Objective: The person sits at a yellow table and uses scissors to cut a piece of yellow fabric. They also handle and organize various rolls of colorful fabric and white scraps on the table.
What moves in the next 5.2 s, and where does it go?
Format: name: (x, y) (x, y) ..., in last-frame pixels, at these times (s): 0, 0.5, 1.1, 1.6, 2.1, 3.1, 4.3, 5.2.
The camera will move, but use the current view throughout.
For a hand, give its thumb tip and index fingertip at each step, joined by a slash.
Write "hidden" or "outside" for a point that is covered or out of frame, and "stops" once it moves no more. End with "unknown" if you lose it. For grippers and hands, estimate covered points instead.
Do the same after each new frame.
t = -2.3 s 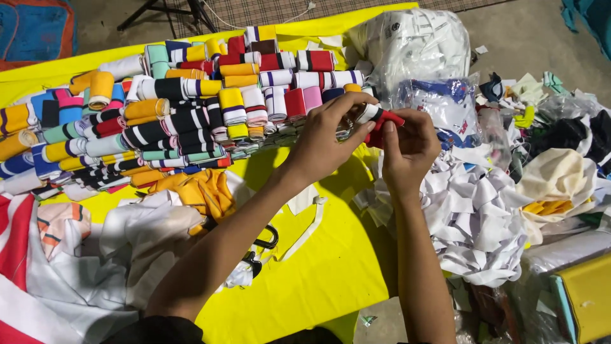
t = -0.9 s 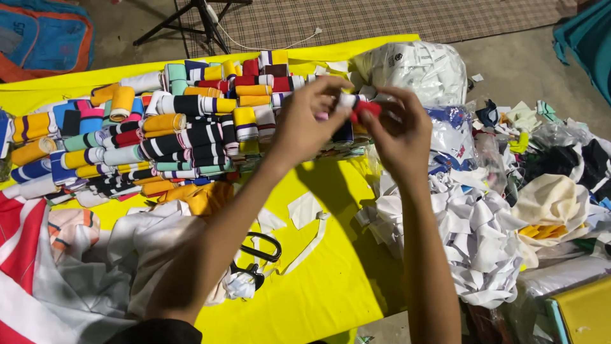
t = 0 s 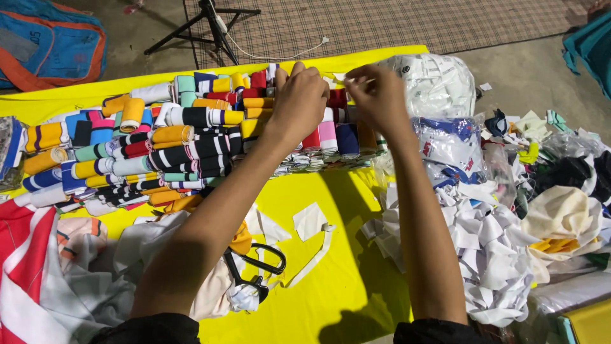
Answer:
white roll with green stripe: hidden (389, 148) (394, 146) (389, 153) (398, 139) (391, 132) (371, 137) (285, 118)
left hand: (324, 96)/(325, 103) (380, 147)/(387, 145) (380, 152)/(382, 150) (378, 161)/(385, 153) (234, 247)/(240, 238) (377, 191)/(372, 183) (361, 143)/(378, 128) (290, 125)/(288, 98)
right hand: (345, 85)/(347, 79) (386, 151)/(390, 148) (393, 147)/(395, 147) (395, 157)/(396, 153) (399, 149)/(406, 144) (391, 146)/(402, 141) (389, 149)/(386, 141) (300, 127)/(299, 115)

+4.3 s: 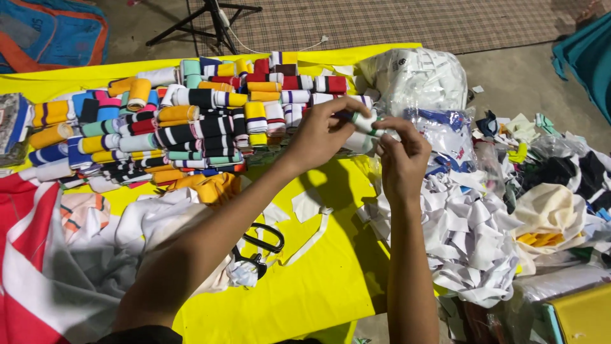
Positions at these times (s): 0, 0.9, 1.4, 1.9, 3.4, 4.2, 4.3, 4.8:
white roll with green stripe: (365, 121) (283, 99) (302, 83) stops
black scissors: (254, 245) (254, 245) (254, 245) (254, 245) (254, 245) (254, 245) (254, 245) (223, 223)
yellow pinstriped fabric with white edge: (205, 198) (205, 198) (205, 198) (205, 198) (187, 216) (177, 238) (178, 237) (164, 243)
left hand: (356, 126)/(372, 112) (289, 105)/(288, 79) (298, 89)/(301, 70) (283, 85)/(288, 72) (223, 208)/(224, 203) (177, 247)/(176, 230) (183, 256)/(172, 220) (144, 223)/(145, 226)
right hand: (382, 133)/(379, 125) (299, 107)/(298, 95) (311, 94)/(314, 80) (309, 85)/(305, 73) (252, 225)/(256, 211) (251, 195)/(260, 210) (255, 190)/(255, 201) (222, 248)/(242, 223)

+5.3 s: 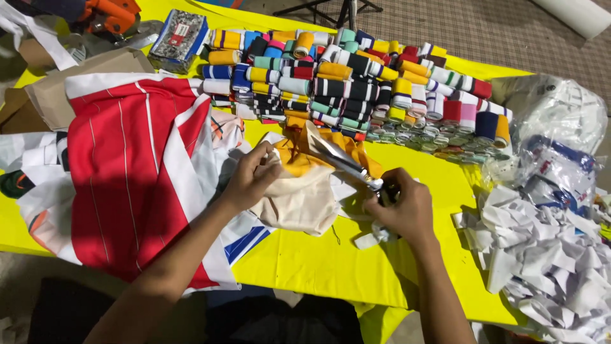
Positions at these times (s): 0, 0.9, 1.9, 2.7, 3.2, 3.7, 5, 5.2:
black scissors: (363, 175) (414, 194) (426, 205) stops
yellow pinstriped fabric with white edge: (305, 180) (297, 172) (298, 170) (288, 184) (292, 182) (300, 182) (326, 188) (321, 191)
left hand: (281, 165)/(273, 165) (271, 158)/(257, 131) (314, 210)/(310, 204) (273, 199)/(275, 193) (274, 203)/(278, 196) (276, 205)/(282, 197) (322, 162)/(318, 125) (295, 174)/(281, 157)
right hand: (369, 200)/(383, 182) (414, 201)/(435, 204) (323, 235)/(320, 240) (356, 169)/(353, 161) (360, 163)/(352, 165) (363, 163)/(382, 132) (403, 184)/(395, 165) (399, 175)/(407, 158)

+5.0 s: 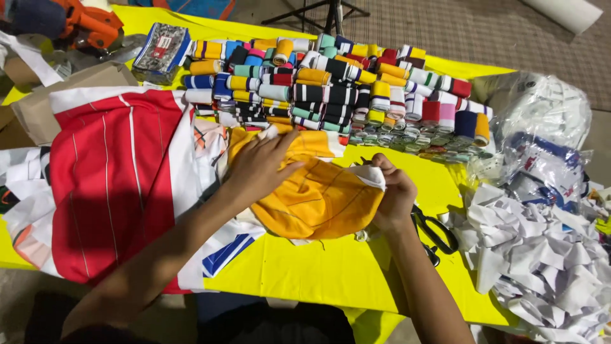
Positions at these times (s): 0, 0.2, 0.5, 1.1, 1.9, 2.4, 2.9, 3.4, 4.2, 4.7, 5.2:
black scissors: (426, 225) (426, 225) (426, 225) (426, 225) (411, 209) (411, 209) (387, 201) (394, 198) (381, 195) (357, 195) (346, 192)
yellow pinstriped fabric with white edge: (310, 191) (305, 195) (299, 200) (284, 203) (294, 207) (295, 206) (272, 206) (260, 203) stops
brown and white fabric roll: hidden hidden hidden hidden hidden hidden hidden (311, 149) (312, 152) (316, 174) (331, 209)
left hand: (303, 165)/(298, 129) (276, 178)/(263, 161) (305, 219)/(293, 186) (324, 177)/(338, 180) (371, 192)/(379, 186) (374, 197)/(385, 179) (311, 178)/(320, 156) (296, 169)/(303, 153) (306, 165)/(310, 147) (317, 180)/(321, 168) (330, 214)/(336, 204)
right hand: (385, 184)/(377, 165) (381, 175)/(388, 158) (361, 186)/(362, 170) (344, 173)/(347, 153) (416, 245)/(430, 233) (422, 259)/(435, 240) (405, 241)/(399, 227) (397, 247)/(397, 236) (403, 229)/(400, 221) (396, 236)/(382, 200) (375, 232)/(372, 207)

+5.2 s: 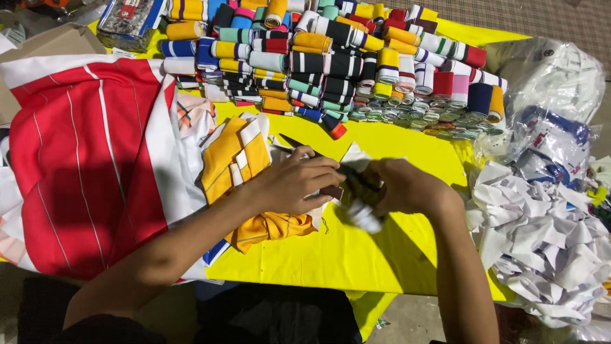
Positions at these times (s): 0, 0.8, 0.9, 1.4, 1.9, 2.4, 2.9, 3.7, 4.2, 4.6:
brown and white fabric roll: (330, 192) (321, 192) (321, 192) (321, 192) (321, 192) (321, 192) (314, 192) (331, 146) (337, 139) (327, 143)
left hand: (330, 197)/(335, 187) (324, 157)/(328, 146) (326, 146)/(330, 135) (336, 152)/(331, 125) (335, 151)/(331, 114) (302, 177)/(308, 160) (298, 174)/(311, 161) (319, 154)/(319, 150) (309, 148)/(309, 150) (319, 156)/(316, 151)
right hand: (377, 216)/(373, 189) (337, 132)/(339, 124) (339, 132)/(338, 123) (344, 131)/(342, 124) (346, 126)/(347, 122) (313, 175)/(322, 163) (309, 204)/(318, 191) (330, 152)/(329, 136) (333, 147)/(332, 127) (319, 150)/(334, 132)

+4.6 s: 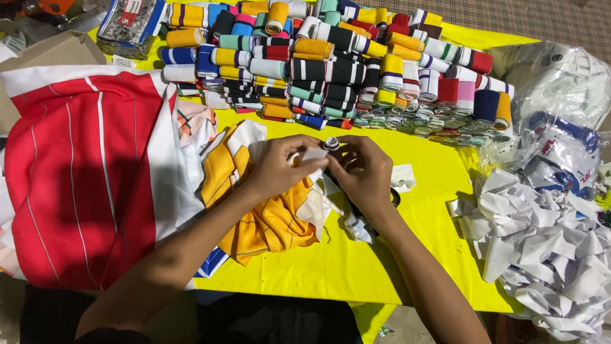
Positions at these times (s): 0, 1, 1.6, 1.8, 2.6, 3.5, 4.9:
brown and white fabric roll: (332, 149) (328, 150) (343, 111) (341, 90) (341, 95) (343, 91) (338, 93)
left hand: (325, 163)/(321, 157) (329, 161)/(315, 140) (332, 127)/(327, 108) (332, 114)/(335, 97) (331, 132)/(338, 96) (326, 135)/(340, 91) (304, 122)/(320, 92)
right hand: (325, 156)/(340, 138) (330, 158)/(335, 145) (342, 119)/(350, 108) (346, 96)/(353, 88) (347, 90)/(352, 89) (345, 106)/(354, 70) (346, 141)/(350, 128)

